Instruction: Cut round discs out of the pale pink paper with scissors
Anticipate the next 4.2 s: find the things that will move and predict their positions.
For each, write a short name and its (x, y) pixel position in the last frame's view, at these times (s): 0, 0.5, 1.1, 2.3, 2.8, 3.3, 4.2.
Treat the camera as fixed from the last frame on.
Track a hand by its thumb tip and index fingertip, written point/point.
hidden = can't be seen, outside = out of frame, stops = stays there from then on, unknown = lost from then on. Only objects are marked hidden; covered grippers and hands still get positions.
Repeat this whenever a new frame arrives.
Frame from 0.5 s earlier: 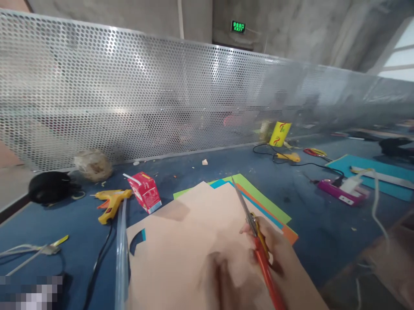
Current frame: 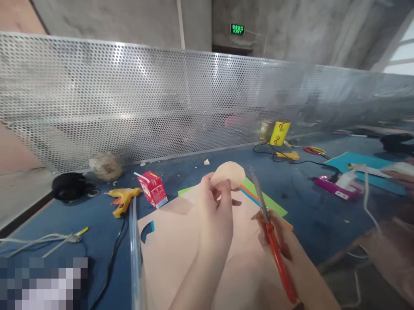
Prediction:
red and yellow handled scissors: (270, 230) (246, 248) (253, 234) (251, 243) (252, 246) (253, 250) (257, 244)
pale pink paper disc: (228, 175) (186, 190) (184, 172) (207, 198) (206, 200) (212, 204) (217, 208)
left hand: (223, 182)/(221, 180) (194, 185)/(189, 191) (193, 169)/(189, 173) (213, 190)/(207, 195) (213, 190)/(200, 200) (218, 195)/(212, 202) (220, 197)/(212, 206)
right hand: (253, 230)/(252, 218) (249, 253)/(248, 249) (245, 238)/(246, 226) (245, 262)/(242, 253) unknown

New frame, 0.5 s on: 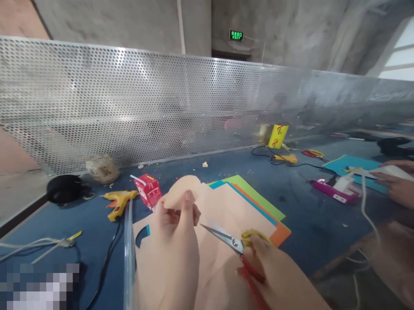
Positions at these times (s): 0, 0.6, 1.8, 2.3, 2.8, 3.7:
red and yellow handled scissors: (243, 252) (251, 237) (248, 247) (249, 250) (250, 254) (253, 248)
pale pink paper disc: (183, 193) (181, 174) (204, 200) (202, 203) (208, 207) (213, 211)
left hand: (191, 187)/(186, 193) (190, 171)/(186, 175) (209, 193)/(204, 198) (210, 192)/(197, 202) (215, 198)/(209, 205) (217, 200)/(209, 209)
right hand: (246, 257)/(246, 253) (242, 241)/(244, 229) (242, 267)/(238, 257) unknown

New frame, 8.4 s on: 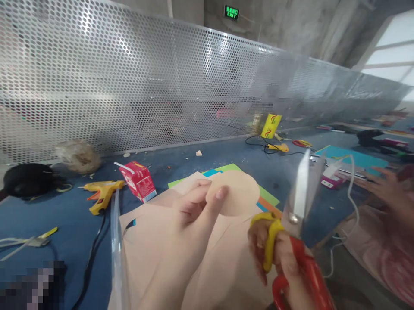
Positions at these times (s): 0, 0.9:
red and yellow handled scissors: (294, 237) (310, 202)
pale pink paper disc: (234, 193) (236, 216)
left hand: (225, 186)/(230, 213) (238, 224)/(230, 247)
right hand: (279, 246)/(258, 247) (251, 208)/(265, 208)

